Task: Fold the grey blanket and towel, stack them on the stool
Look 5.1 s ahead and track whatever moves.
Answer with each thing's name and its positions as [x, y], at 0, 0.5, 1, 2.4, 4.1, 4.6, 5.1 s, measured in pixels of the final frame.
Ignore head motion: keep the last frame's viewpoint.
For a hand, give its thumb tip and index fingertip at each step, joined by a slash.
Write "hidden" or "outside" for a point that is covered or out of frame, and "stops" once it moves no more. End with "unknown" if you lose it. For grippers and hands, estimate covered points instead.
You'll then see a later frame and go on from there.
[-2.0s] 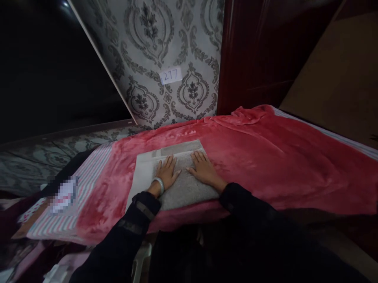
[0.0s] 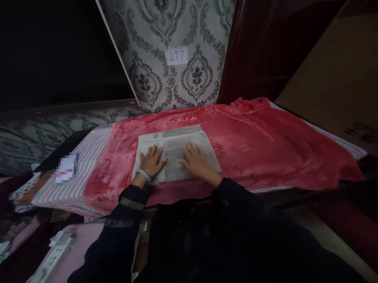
left hand: [164, 159]/[161, 148] [166, 165]/[163, 155] [168, 167]/[164, 155] unknown
right hand: [181, 159]/[184, 147] [196, 167]/[201, 153] [200, 161]/[202, 150] [185, 144]/[189, 135] [208, 151]/[208, 143] [214, 156]/[210, 144] [205, 150]/[201, 140]

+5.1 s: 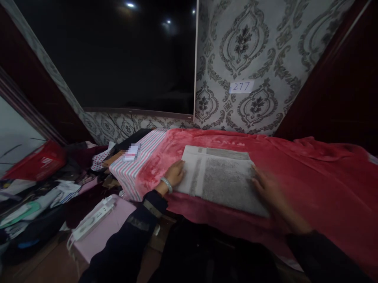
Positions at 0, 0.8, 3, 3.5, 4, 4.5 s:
folded grey towel: [220, 177] [220, 177] [221, 167] [221, 175] [219, 173] [219, 173]
left hand: [183, 171]/[186, 163] [196, 170]/[193, 159] [183, 157]/[183, 158] [201, 162]/[201, 153] stops

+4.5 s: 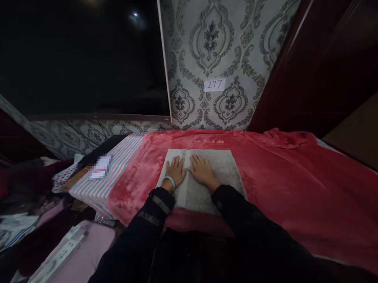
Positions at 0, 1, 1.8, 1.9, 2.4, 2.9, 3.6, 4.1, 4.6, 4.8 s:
right hand: [188, 167]/[189, 156] [206, 178]/[207, 165] [231, 199]/[235, 185] [232, 197]/[236, 184] [197, 215]/[196, 193] [234, 221]/[233, 201] [196, 157]/[197, 149] [205, 158]/[209, 152] [221, 165]/[226, 155] [197, 182]/[200, 167]

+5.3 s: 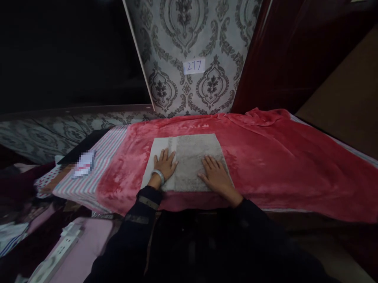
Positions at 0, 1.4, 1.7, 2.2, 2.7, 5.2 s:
right hand: [197, 173]/[201, 160] [205, 197]/[200, 180] [221, 198]/[218, 181] [229, 155]/[227, 149] [219, 152]/[217, 148] [216, 153]/[218, 157]

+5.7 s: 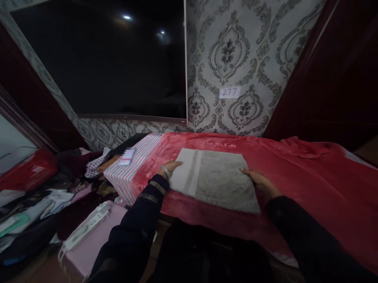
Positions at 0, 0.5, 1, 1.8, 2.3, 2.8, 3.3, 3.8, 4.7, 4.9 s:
folded grey towel: [211, 177] [217, 168] [219, 173] [221, 182] stops
left hand: [186, 164]/[185, 165] [188, 172]/[187, 167] [206, 188]/[204, 190] [218, 199]/[217, 203] [207, 175]/[208, 175] [204, 173]/[201, 164] [204, 174]/[203, 166] [202, 193]/[205, 181] stops
right hand: [238, 170]/[241, 172] [233, 144]/[233, 139] [225, 144]/[222, 138] [218, 175]/[216, 166] [209, 185]/[207, 173] [209, 185]/[207, 174] [215, 171]/[210, 163] [203, 165]/[199, 158] [197, 161]/[195, 154] [198, 155]/[199, 148]

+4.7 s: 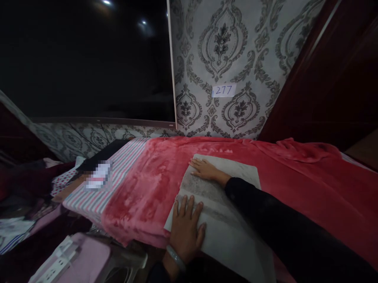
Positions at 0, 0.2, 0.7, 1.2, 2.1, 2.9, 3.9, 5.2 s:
folded grey towel: [221, 211] [221, 211] [221, 211] [221, 211] [221, 211] [221, 211] [231, 210] [247, 234]
left hand: [200, 223]/[203, 204] [200, 221]/[202, 203] [208, 220]/[211, 202] [228, 238]/[235, 214] [235, 237]/[235, 212] [201, 236]/[216, 224] [225, 245]/[232, 235] [221, 169]/[213, 170]
right hand: [190, 174]/[188, 164] [191, 166]/[191, 156] [217, 190]/[209, 177] [233, 167]/[228, 160] [256, 186]/[251, 171] [273, 228]/[263, 218] outside/[248, 257] [312, 282]/[294, 252]

